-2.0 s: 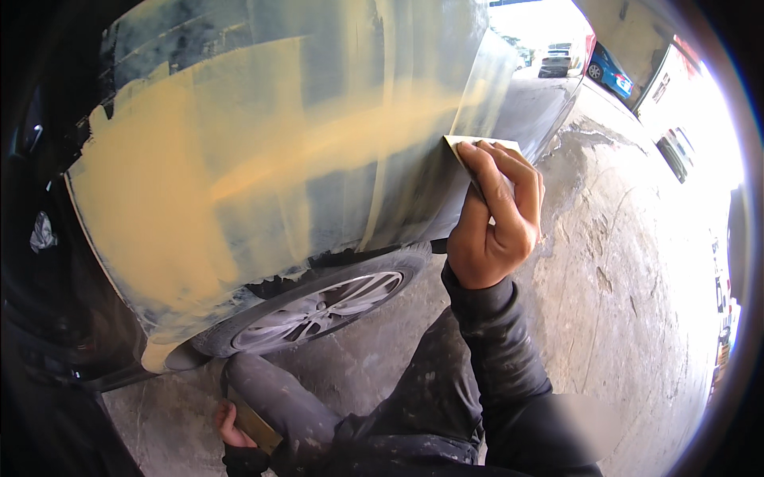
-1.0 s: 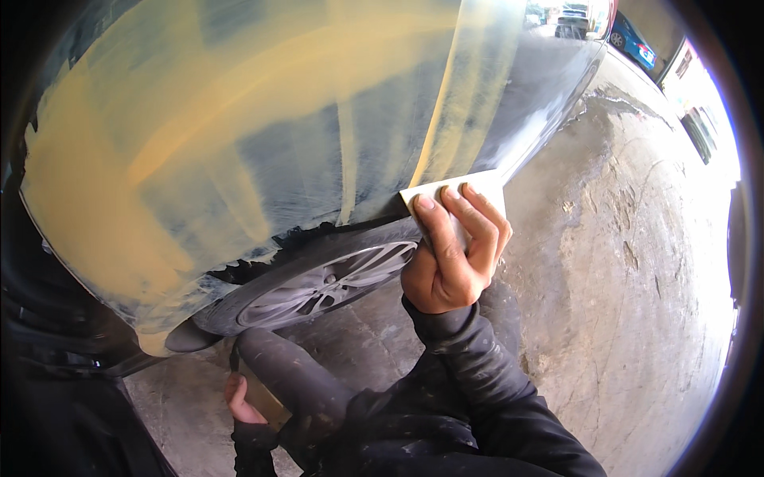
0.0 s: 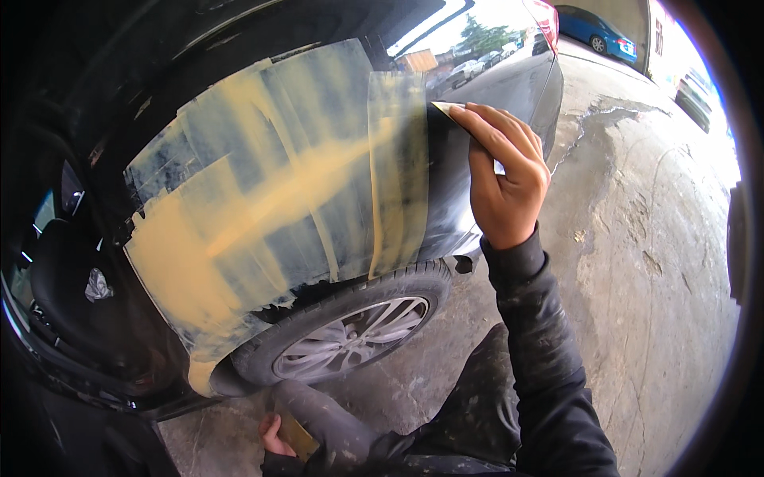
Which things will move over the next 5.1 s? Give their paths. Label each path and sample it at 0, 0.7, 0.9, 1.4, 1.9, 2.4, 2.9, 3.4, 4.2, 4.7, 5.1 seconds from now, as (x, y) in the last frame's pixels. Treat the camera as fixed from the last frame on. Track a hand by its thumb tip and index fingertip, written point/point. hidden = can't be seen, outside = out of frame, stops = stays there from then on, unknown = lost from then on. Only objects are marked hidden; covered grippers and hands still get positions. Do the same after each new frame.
small flat putty spreader: (460, 117) (448, 121) (452, 144) (453, 193) (446, 227) (439, 251) (427, 271) (423, 288) (396, 417) (508, 169) (407, 202)
wide putty-stained metal scraper: (295, 436) (293, 440) (293, 440) (293, 438) (293, 436) (293, 437) (295, 435) (294, 434) (342, 406) (306, 414) (302, 420)
left hand: (276, 417)/(275, 417) (274, 421)/(275, 420) (274, 421)/(275, 420) (276, 419)/(277, 418) (273, 418)/(278, 415) (275, 418)/(278, 418) (274, 419)/(276, 414) (273, 416)/(275, 413) (303, 398)/(303, 393) (281, 404)/(281, 400) (280, 410)/(280, 407)
right hand: (479, 143)/(460, 113) (467, 148)/(440, 116) (464, 172)/(440, 139) (451, 224)/(433, 190) (439, 257)/(426, 223) (427, 276)/(415, 249) (407, 288)/(401, 268) (415, 306)/(402, 282) (407, 426)/(389, 401) (523, 196)/(513, 155) (423, 226)/(388, 195)

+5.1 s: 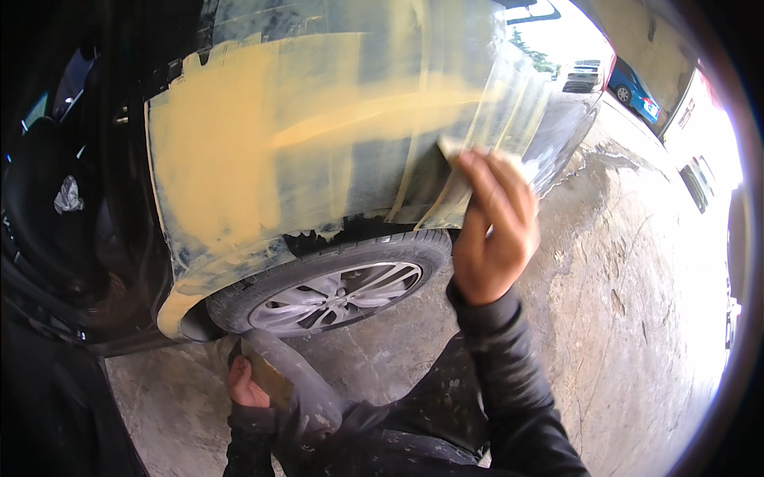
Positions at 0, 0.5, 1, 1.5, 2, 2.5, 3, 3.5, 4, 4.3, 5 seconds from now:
small flat putty spreader: (480, 165) (531, 160) (476, 230) (537, 156) (465, 250) (496, 306) (434, 363) (404, 345) (463, 269) (459, 257) (462, 255)
wide putty-stained metal scraper: (267, 377) (267, 374) (267, 373) (264, 371) (265, 373) (304, 354) (340, 376) (326, 382) (264, 360) (279, 373) (308, 378)
left hand: (245, 363)/(246, 360) (245, 359)/(246, 353) (245, 361)/(247, 355) (243, 356)/(247, 348) (244, 356)/(247, 354) (270, 351)/(268, 350) (303, 413)/(258, 365) (318, 425)/(274, 377) (240, 359)/(239, 364) (258, 367)/(256, 372) (284, 372)/(282, 363)
right hand: (485, 192)/(467, 152) (536, 193)/(529, 158) (464, 248)/(455, 222) (542, 187)/(539, 156) (453, 266)/(451, 244) (490, 312)/(491, 287) (408, 397)/(403, 390) (383, 400)/(373, 375) (483, 264)/(481, 245) (483, 244)/(478, 231) (480, 235)/(484, 219)

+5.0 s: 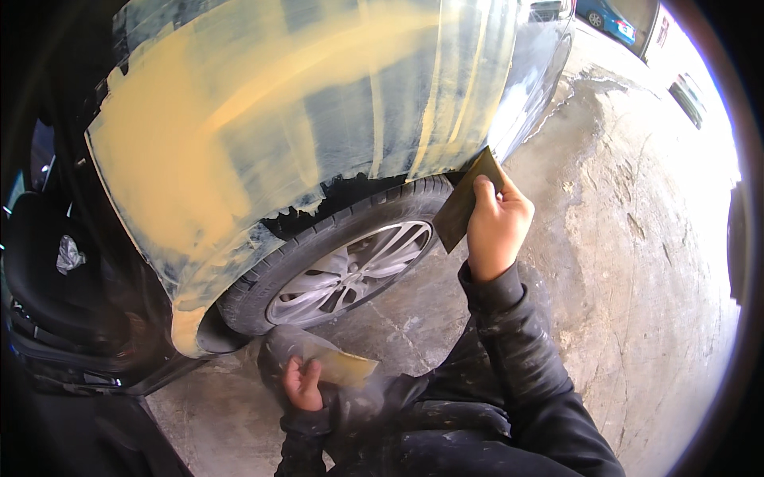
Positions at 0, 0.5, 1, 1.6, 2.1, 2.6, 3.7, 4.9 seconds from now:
small flat putty spreader: (467, 200) (478, 203) (471, 195) (469, 192) (489, 217) (533, 61) (493, 153) (528, 26)
right hand: (481, 176)/(482, 158) (486, 193)/(489, 172) (491, 175)/(483, 163) (485, 172)/(488, 148) (510, 201)/(508, 188) (542, 86)/(537, 56) (476, 169)/(474, 142) (535, 41)/(525, 19)

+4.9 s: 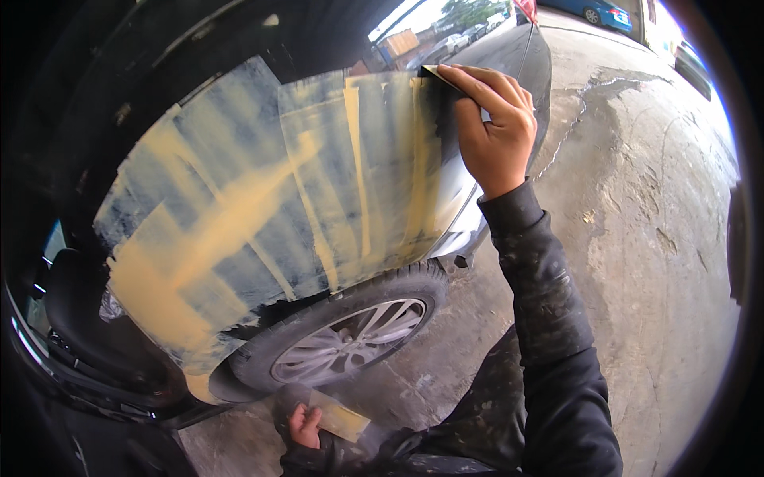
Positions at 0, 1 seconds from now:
small flat putty spreader: (451, 81) (494, 272)
right hand: (466, 96)/(445, 73) (503, 284)/(497, 254)

